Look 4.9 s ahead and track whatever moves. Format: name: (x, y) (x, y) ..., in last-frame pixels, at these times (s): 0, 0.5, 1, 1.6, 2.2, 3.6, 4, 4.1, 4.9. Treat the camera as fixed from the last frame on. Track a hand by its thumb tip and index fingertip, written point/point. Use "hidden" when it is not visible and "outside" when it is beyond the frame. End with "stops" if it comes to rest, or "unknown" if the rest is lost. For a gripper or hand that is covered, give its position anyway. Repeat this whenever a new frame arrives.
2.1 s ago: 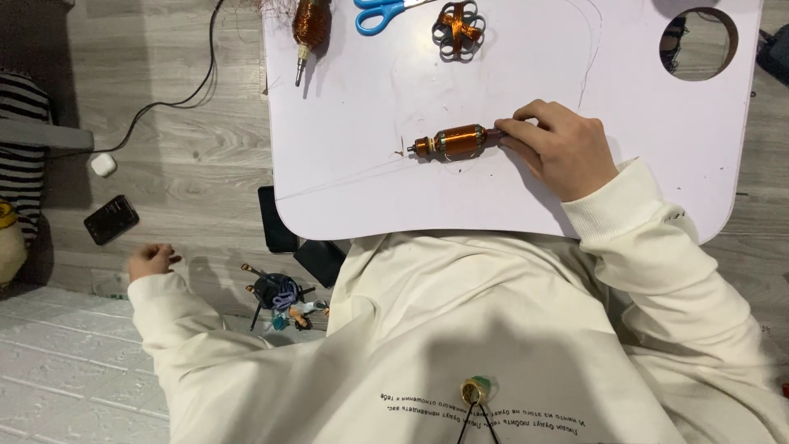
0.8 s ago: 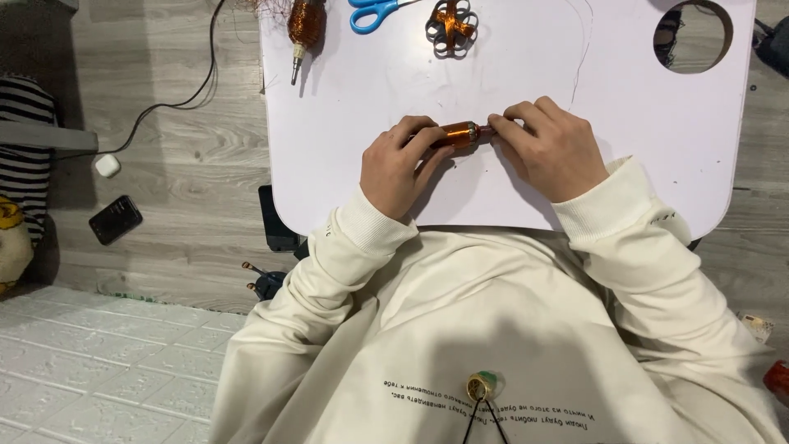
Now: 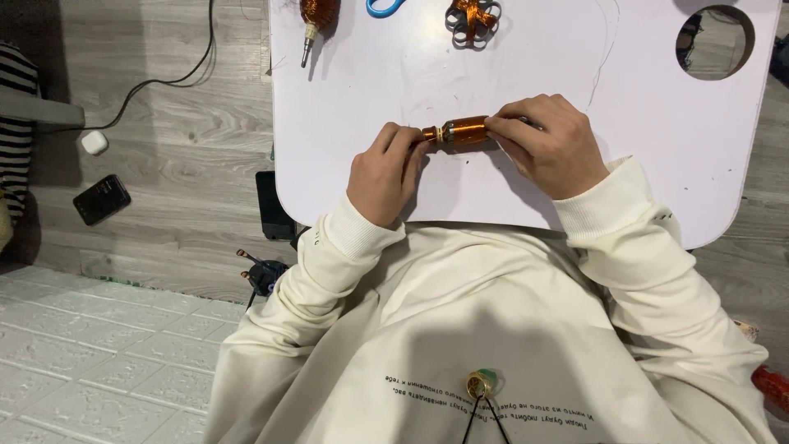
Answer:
left hand: (423, 144)/(421, 140) (413, 141)/(413, 144) (402, 142)/(403, 143) (403, 139)/(403, 166) (381, 115)/(382, 147) (395, 142)/(405, 115) (451, 131)/(444, 128) (454, 134)/(447, 126) (474, 138)/(461, 121)
right hand: (494, 126)/(492, 125) (496, 129)/(496, 125) (500, 131)/(500, 125) (502, 131)/(500, 123) (502, 127)/(502, 123) (508, 142)/(500, 120) stops

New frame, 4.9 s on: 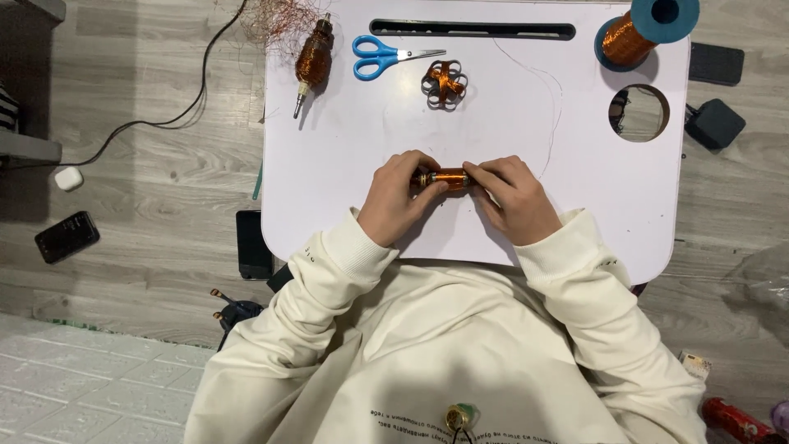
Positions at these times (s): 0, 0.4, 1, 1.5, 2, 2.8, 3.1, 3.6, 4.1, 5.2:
thin copper wire strand: hidden hidden hidden hidden hidden hidden hidden (407, 201) (403, 202) (381, 200)
left hand: (447, 185)/(436, 170) (451, 187)/(438, 170) (454, 191)/(438, 173) (460, 189)/(440, 173) (463, 189)/(443, 174) (428, 195)/(407, 177) (416, 203)/(397, 196) (405, 206)/(403, 213) (387, 205)/(392, 218) (361, 199)/(367, 214)
right hand: (475, 184)/(466, 170) (471, 184)/(472, 173) (466, 184)/(475, 177) (469, 184)/(474, 177) (469, 186)/(474, 179) (465, 182)/(459, 165) (466, 183)/(454, 167) (450, 192)/(448, 170) (444, 195)/(447, 164) (436, 198)/(440, 167)

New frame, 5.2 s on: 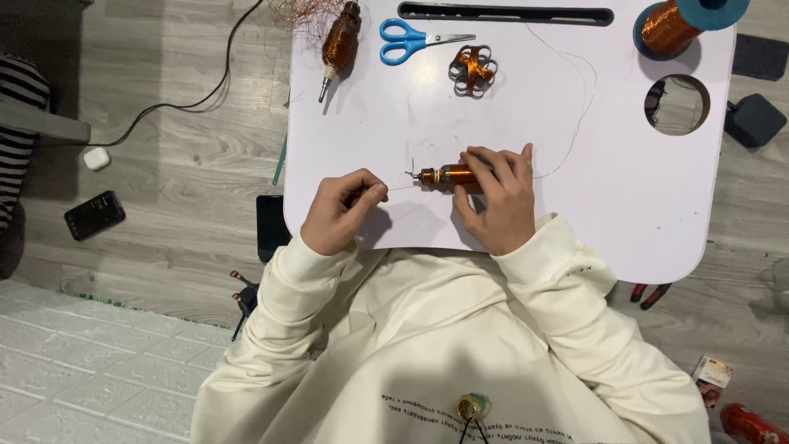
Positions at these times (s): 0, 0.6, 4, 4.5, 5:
copper-wound motor armature: (459, 178) (456, 174) (458, 163) (389, 126) (437, 161)
thin copper wire strand: (402, 187) (392, 202) (569, 228) (526, 218) (491, 231)
left hand: (383, 186)/(388, 201) (346, 212)/(354, 222) (470, 172)/(453, 155) (409, 136)/(384, 87) (459, 191)/(431, 108)
right hand: (457, 187)/(463, 156) (452, 185)/(461, 157) outside/(772, 299) (695, 267)/(677, 274) (739, 240)/(733, 226)

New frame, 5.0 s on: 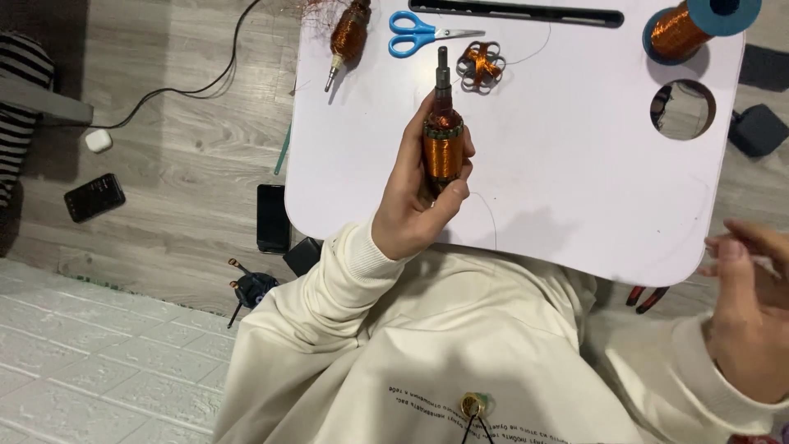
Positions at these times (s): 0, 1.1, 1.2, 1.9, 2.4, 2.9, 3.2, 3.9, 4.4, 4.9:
copper-wound motor armature: (444, 148) (500, 179) (500, 180) (507, 182) (492, 174) (478, 149) (477, 138) (480, 147) (480, 143) (472, 128)
thin copper wire strand: (493, 224) (510, 197) (510, 198) (522, 195) (512, 201) (508, 198) (481, 200) (475, 208) (472, 213) (456, 202)
left hand: (464, 179)/(440, 93) (505, 205)/(490, 130) (506, 203)/(492, 131) (514, 196)/(507, 140) (502, 188)/(495, 122) (480, 171)/(480, 101) (477, 153)/(490, 90) (483, 166)/(491, 106) (475, 148)/(497, 97) (462, 142)/(482, 61)
right hand: (743, 241)/(737, 227) (519, 194)/(523, 200) (520, 194)/(525, 203) (530, 188)/(536, 207) (529, 207)/(524, 187) (500, 208)/(507, 200) (490, 201)/(481, 193) (477, 218)/(464, 226) (472, 220)/(454, 222) (464, 215)/(449, 221)

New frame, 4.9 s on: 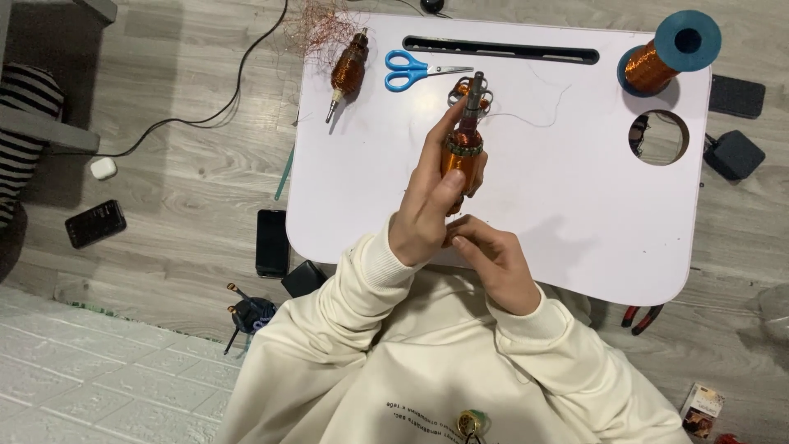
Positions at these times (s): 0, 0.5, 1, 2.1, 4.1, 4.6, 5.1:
copper-wound motor armature: (461, 159) (458, 160) (359, 104) (276, 94) (436, 192) (442, 204) (437, 190)
thin copper wire strand: (450, 226) (447, 232) (424, 200) (511, 206) hidden hidden (529, 203)
left hand: (453, 171)/(469, 100) (472, 183)/(465, 91) (381, 124)/(345, 14) (296, 110)/(247, 52) (440, 220)/(439, 160) (444, 221)/(455, 177) (431, 197)/(433, 176)
right hand: (457, 237)/(443, 244) (448, 245)/(438, 253) (469, 241)/(459, 253) (707, 294)/(691, 300) unknown

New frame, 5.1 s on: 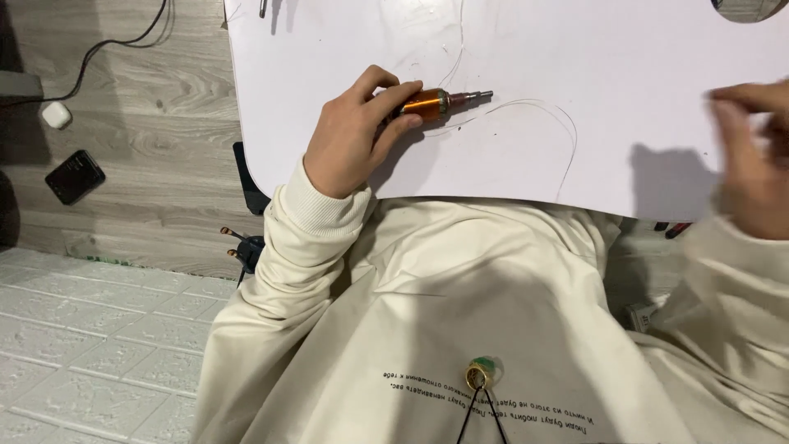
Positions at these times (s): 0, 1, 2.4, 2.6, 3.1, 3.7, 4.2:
thin copper wire strand: (549, 109) (501, 145) (447, 138) (441, 137) (438, 140) (441, 140) (445, 138)
left hand: (415, 118)/(416, 86) (450, 203)/(451, 201) (386, 122)/(395, 97) (387, 122)/(395, 98) (388, 122)/(393, 100) (392, 123)/(392, 109) (377, 128)/(376, 123)
right hand: (673, 105)/(665, 102) (463, 207)/(458, 208) (468, 117)/(466, 118) (454, 117)/(454, 115) (456, 118)/(453, 118) (461, 116)/(455, 119) (468, 128)/(473, 105)

